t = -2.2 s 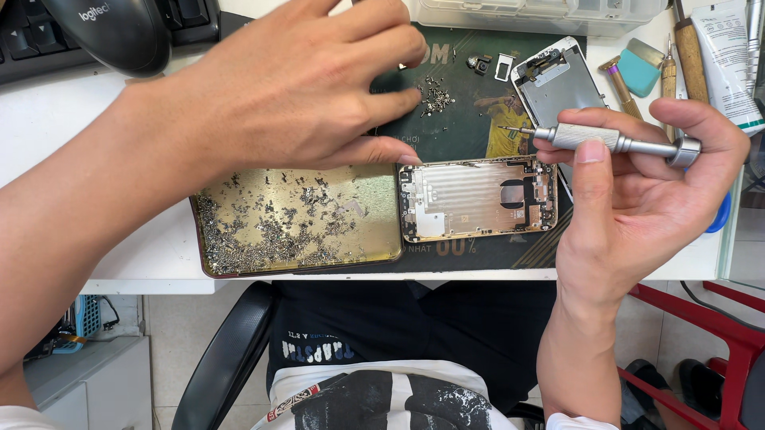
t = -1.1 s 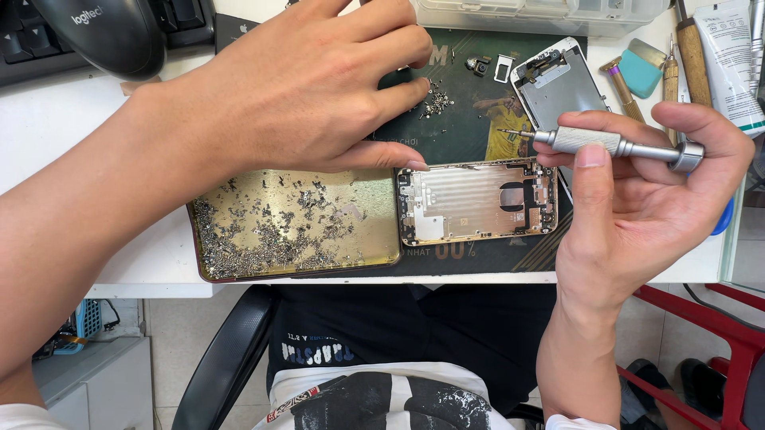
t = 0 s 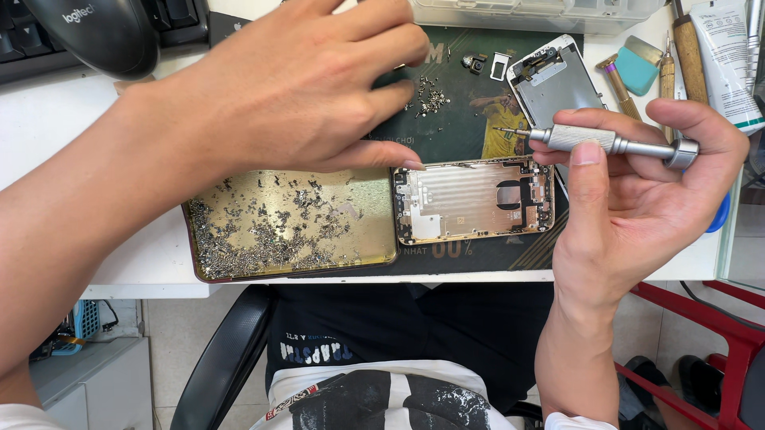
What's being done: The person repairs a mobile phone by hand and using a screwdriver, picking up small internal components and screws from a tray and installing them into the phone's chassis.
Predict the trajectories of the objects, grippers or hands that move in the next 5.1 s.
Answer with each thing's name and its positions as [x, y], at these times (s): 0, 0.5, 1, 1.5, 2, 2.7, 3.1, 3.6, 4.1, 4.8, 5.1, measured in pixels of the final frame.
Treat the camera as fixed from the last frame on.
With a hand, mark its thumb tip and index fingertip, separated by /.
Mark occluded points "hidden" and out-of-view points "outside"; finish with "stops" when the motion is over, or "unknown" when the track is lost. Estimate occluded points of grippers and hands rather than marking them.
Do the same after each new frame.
left hand: [420, 169]/[368, 96] [428, 168]/[413, 94] [430, 165]/[393, 89] [426, 177]/[381, 105] [430, 188]/[396, 110] [428, 172]/[387, 101] [421, 183]/[380, 102] [435, 177]/[394, 102] [415, 170]/[374, 96] [413, 183]/[386, 106] [417, 180]/[393, 105]

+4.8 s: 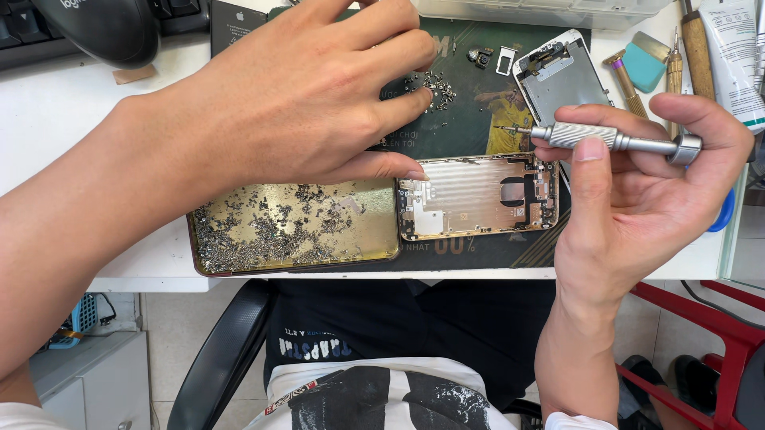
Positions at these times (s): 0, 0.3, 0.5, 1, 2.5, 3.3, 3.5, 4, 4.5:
silver precision screwdriver: [604, 139] [603, 138] [605, 138] [594, 128] [529, 82] [568, 90] [571, 89] [591, 87] [604, 145]
left hand: [417, 178]/[392, 100] [422, 175]/[399, 100] [425, 169]/[397, 92] [397, 133]/[377, 124] [364, 175]/[350, 144] [452, 131]/[440, 129] [450, 124]/[438, 126] [433, 109]/[437, 99] [433, 247]/[442, 223]
right hand: [584, 132]/[650, 117] [584, 131]/[650, 116] [585, 132]/[651, 118] [574, 117]/[641, 100] [497, 82]/[548, 43] [547, 89]/[608, 42] [550, 88]/[617, 39] [579, 78]/[641, 41] [590, 145]/[658, 97]

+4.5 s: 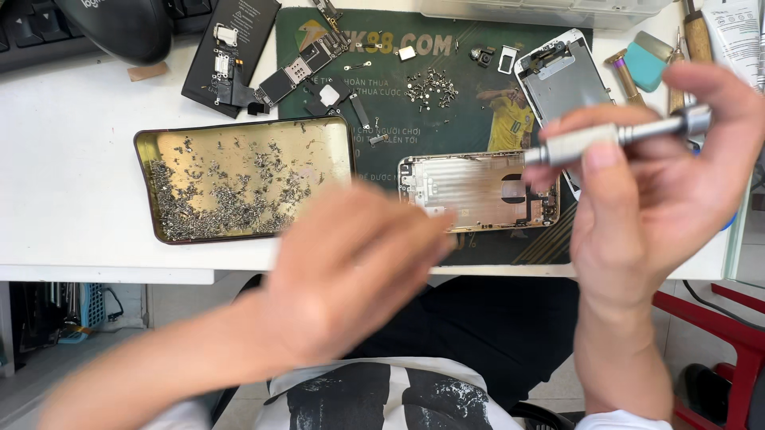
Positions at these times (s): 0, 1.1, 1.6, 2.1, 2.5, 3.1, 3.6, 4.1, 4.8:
silver precision screwdriver: [607, 139] [562, 196] [562, 198] [557, 198] [555, 198] [613, 202] [637, 191] [635, 195] [609, 250]
gold phone chassis: [478, 192] [478, 192] [478, 192] [478, 192] [478, 192] [478, 192] [481, 185] [480, 185] [485, 229]
left hand: [437, 237]/[446, 213] [467, 227]/[461, 217] [467, 227]/[460, 221] [465, 227]/[461, 219] [464, 226]/[461, 217] [457, 211]/[456, 187] [439, 141]/[456, 152] [433, 135]/[452, 161] [466, 176]/[453, 208]
right hand: [593, 138]/[660, 90] [559, 195]/[608, 149] [556, 197]/[606, 153] [551, 196]/[599, 152] [548, 197]/[597, 154] [614, 201]/[668, 157] [641, 193]/[693, 150] [636, 195]/[690, 152] [593, 239]/[670, 263]

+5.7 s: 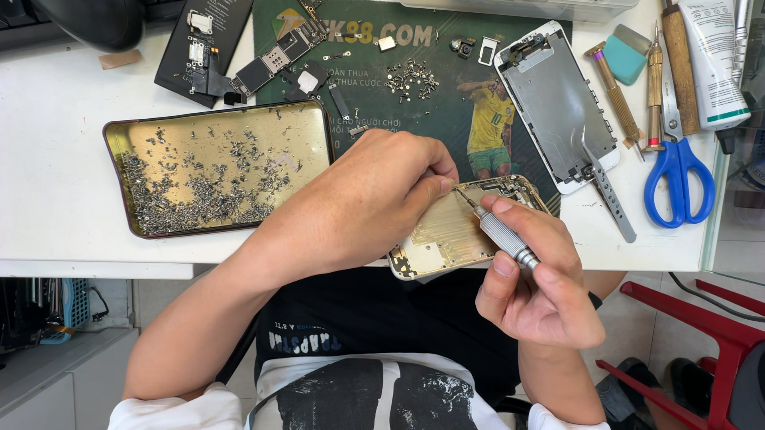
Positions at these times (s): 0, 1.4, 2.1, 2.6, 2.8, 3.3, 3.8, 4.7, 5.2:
silver precision screwdriver: [503, 235] [474, 239] [472, 239] [483, 248] [472, 238] [477, 236] [479, 238] [581, 238] [581, 237]
gold phone chassis: [469, 228] [463, 231] [462, 229] [464, 228] [464, 229] [466, 227] [466, 228] [457, 219] [454, 211]
left hand: [425, 179]/[414, 208] [432, 175]/[423, 210] [428, 177]/[419, 210] [433, 178]/[433, 202] [431, 179]/[429, 204] [436, 175]/[433, 203] [440, 177]/[441, 196] [402, 201]/[458, 168] [442, 254]/[445, 149]
right hand: [503, 258]/[542, 276] [474, 274]/[478, 255] [471, 265]/[478, 258] [472, 263]/[492, 251] [463, 265]/[473, 256] [476, 262]/[491, 253] [477, 261]/[494, 259] [581, 242]/[616, 236] [584, 241]/[620, 231]

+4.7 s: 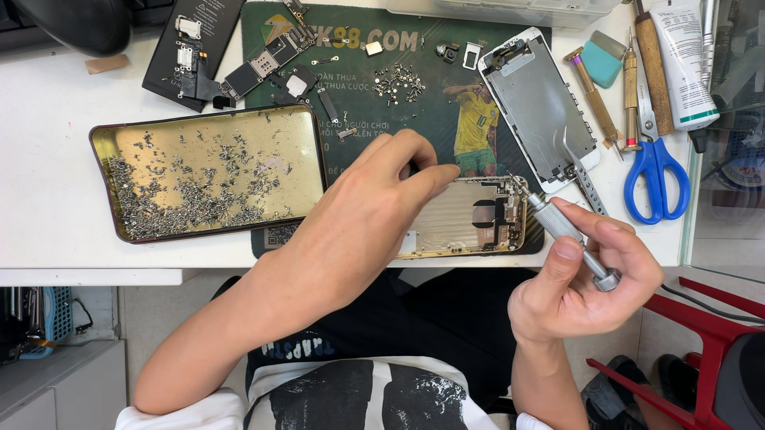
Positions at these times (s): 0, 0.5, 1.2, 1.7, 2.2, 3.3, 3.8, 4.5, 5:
silver precision screwdriver: [567, 234] [567, 233] [561, 231] [594, 242] [567, 210] [478, 236] [477, 236] [472, 249] [466, 246]
left hand: [394, 201]/[448, 168] [434, 253]/[435, 150] [437, 249]/[425, 185] [440, 245]/[432, 173] [440, 246]/[430, 178] [448, 254]/[424, 192] [446, 252]/[424, 193] [440, 254]/[419, 194] [441, 252]/[423, 190]
right hand: [567, 238]/[600, 231] [570, 237]/[603, 226] [565, 233]/[595, 226] [594, 245]/[647, 231] [544, 212]/[602, 189] [474, 251]/[490, 257] [471, 252]/[477, 257] [467, 253]/[451, 258] [452, 257]/[445, 252]

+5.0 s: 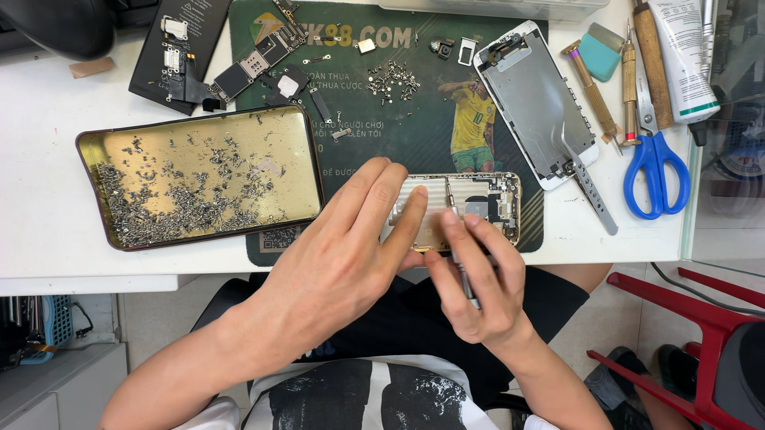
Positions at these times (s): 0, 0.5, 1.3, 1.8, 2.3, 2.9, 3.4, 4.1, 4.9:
silver precision screwdriver: [459, 245] [455, 231] [454, 247] [448, 222] [449, 230] [450, 232] [449, 230] [457, 228] [546, 120]
left hand: [434, 252]/[413, 189] [428, 247]/[418, 182] [426, 244]/[419, 179] [406, 224]/[420, 174] [419, 241]/[419, 173] [417, 245]/[419, 174] [415, 244]/[416, 176] [422, 246]/[420, 177] [424, 247]/[413, 189]
right hand: [445, 257]/[437, 252] [441, 263]/[427, 250] [437, 257]/[429, 245] [422, 251]/[416, 244] [427, 247]/[423, 237] [447, 254]/[437, 239] [446, 250]/[440, 238] [455, 263]/[457, 244] [516, 114]/[602, 69]

